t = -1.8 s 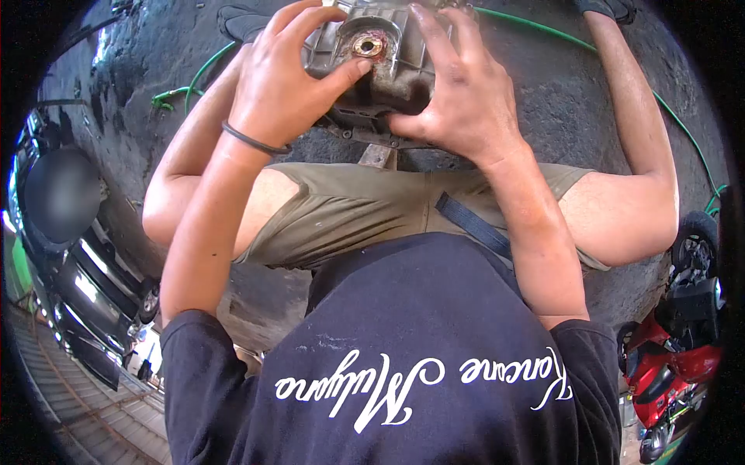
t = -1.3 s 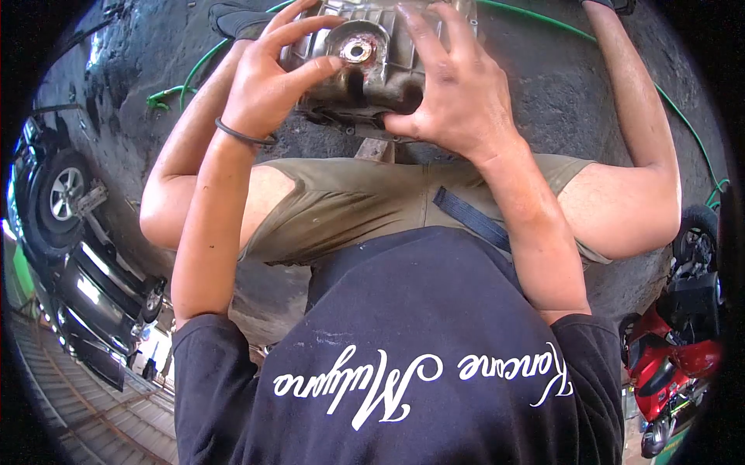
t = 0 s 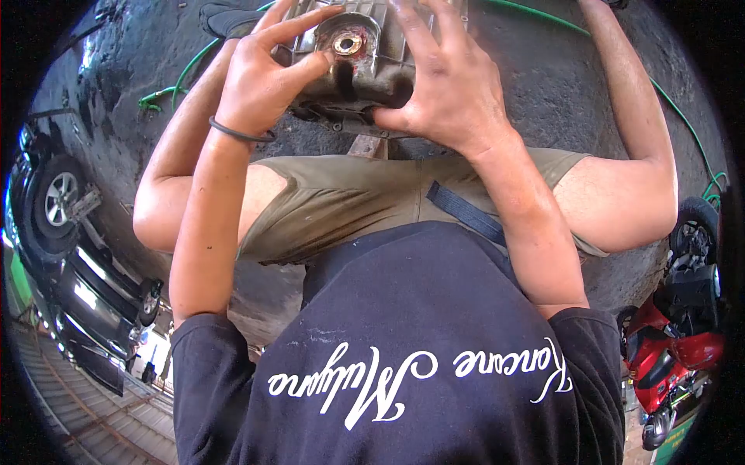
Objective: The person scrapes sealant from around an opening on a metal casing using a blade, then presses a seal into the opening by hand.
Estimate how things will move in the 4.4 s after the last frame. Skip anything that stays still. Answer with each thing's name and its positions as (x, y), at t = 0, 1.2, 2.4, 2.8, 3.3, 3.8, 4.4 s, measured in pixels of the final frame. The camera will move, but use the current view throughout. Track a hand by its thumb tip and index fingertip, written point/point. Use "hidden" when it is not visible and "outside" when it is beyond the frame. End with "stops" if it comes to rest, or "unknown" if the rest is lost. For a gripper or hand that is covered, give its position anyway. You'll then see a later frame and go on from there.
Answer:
ribbed metal casing: (367, 52) (375, 54) (397, 29) (398, 31) (394, 32) (389, 52) (396, 51)
left hand: (328, 62)/(333, 8) (339, 55)/(322, 48) (380, 78)/(376, 78) (384, 75)/(381, 77) (370, 64)/(365, 67) (368, 99)/(360, 92) (378, 77)/(359, 33)
right hand: (386, 106)/outside (374, 113)/(372, 11) (402, 76)/(388, 27) (403, 70)/(387, 30) (396, 73)/(387, 29) (407, 81)/(417, 27) (407, 71)/(423, 36)

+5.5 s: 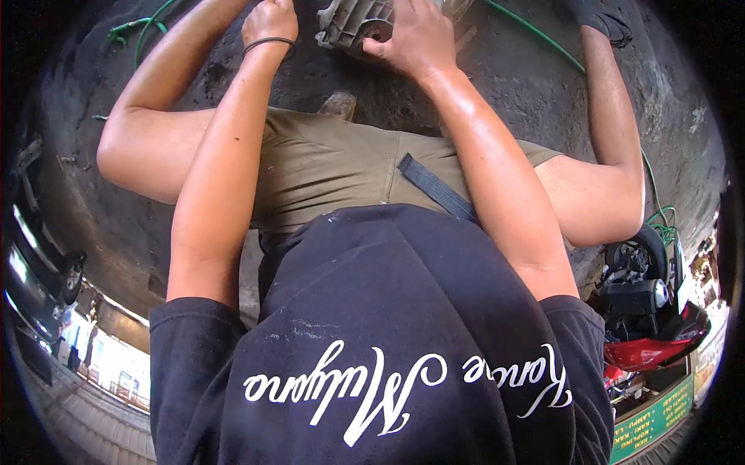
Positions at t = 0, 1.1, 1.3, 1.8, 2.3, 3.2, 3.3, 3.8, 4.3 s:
left hand: (275, 0)/(274, 11) outside/(302, 7) outside/(302, 6) outside/(304, 5) outside/(305, 4) outside/(311, 3) stops
right hand: (368, 41)/outside (370, 28)/outside (371, 33)/outside (371, 31)/outside (371, 32)/outside (392, 32)/(437, 6) (392, 35)/(437, 7) (393, 31)/(426, 0) (390, 31)/(416, 3)

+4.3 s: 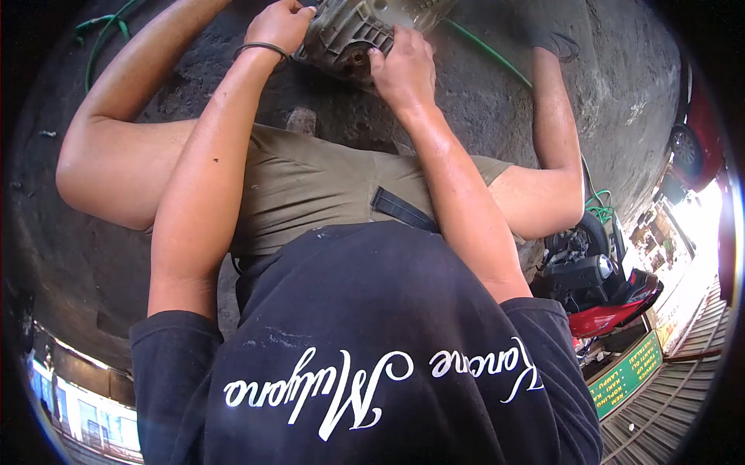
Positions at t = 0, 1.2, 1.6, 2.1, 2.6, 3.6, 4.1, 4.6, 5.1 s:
left hand: (307, 9)/(296, 18) (317, 18)/(304, 21) (315, 18)/(304, 19) (322, 20)/(306, 19) (327, 31)/(310, 18) stops
right hand: (370, 52)/(397, 27) (355, 66)/(396, 27) (350, 59)/(393, 21) (359, 66)/(393, 22) (356, 62)/(399, 19) (355, 68)/(389, 20) (350, 62)/(389, 23) stops

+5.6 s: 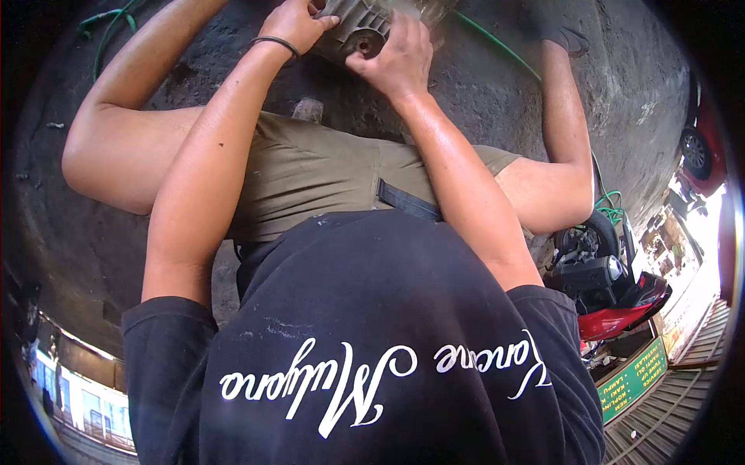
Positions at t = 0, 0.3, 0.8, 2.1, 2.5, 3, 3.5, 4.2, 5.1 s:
ribbed metal casing: (371, 21) (372, 21) (373, 19) (383, 33) (383, 31) (381, 32) (382, 34) stops
left hand: (332, 20)/(315, 9) (332, 20)/(315, 9) (332, 18)/(316, 6) (372, 52)/(377, 24) (357, 50)/(373, 16) (358, 53)/(372, 20) (361, 57)/(374, 27) (366, 53)/(372, 23) (372, 48)/(365, 19)
right hand: (356, 51)/(394, 12) (356, 52)/(395, 12) (362, 57)/(388, 13) (416, 31)/(423, 35) (415, 26)/(421, 28) (412, 22)/(419, 26) (410, 20)/(418, 26) (410, 18)/(416, 30) (410, 13)/(419, 29)

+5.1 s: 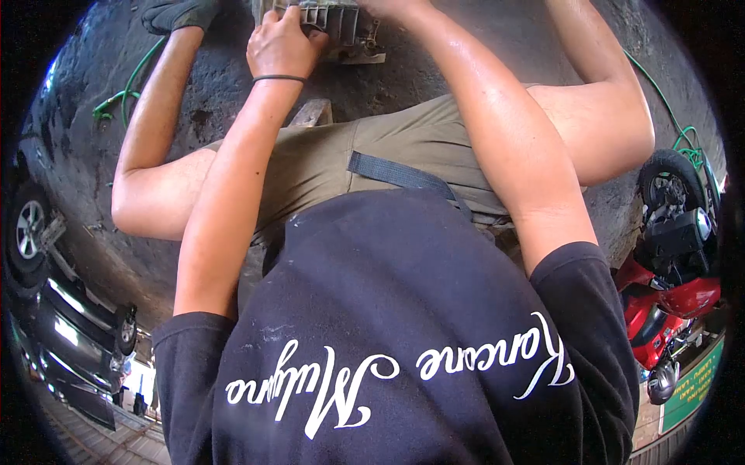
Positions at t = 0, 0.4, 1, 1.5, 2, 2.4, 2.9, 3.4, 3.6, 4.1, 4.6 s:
left hand: (317, 37)/(294, 17) (318, 39)/(295, 17) (285, 30)/(279, 27) (315, 42)/(283, 19) (322, 43)/(279, 22) (317, 44)/(282, 19) (320, 39)/(278, 18) (309, 51)/(280, 23) (306, 50)/(281, 23) (305, 46)/(278, 25) (314, 38)/(280, 23)

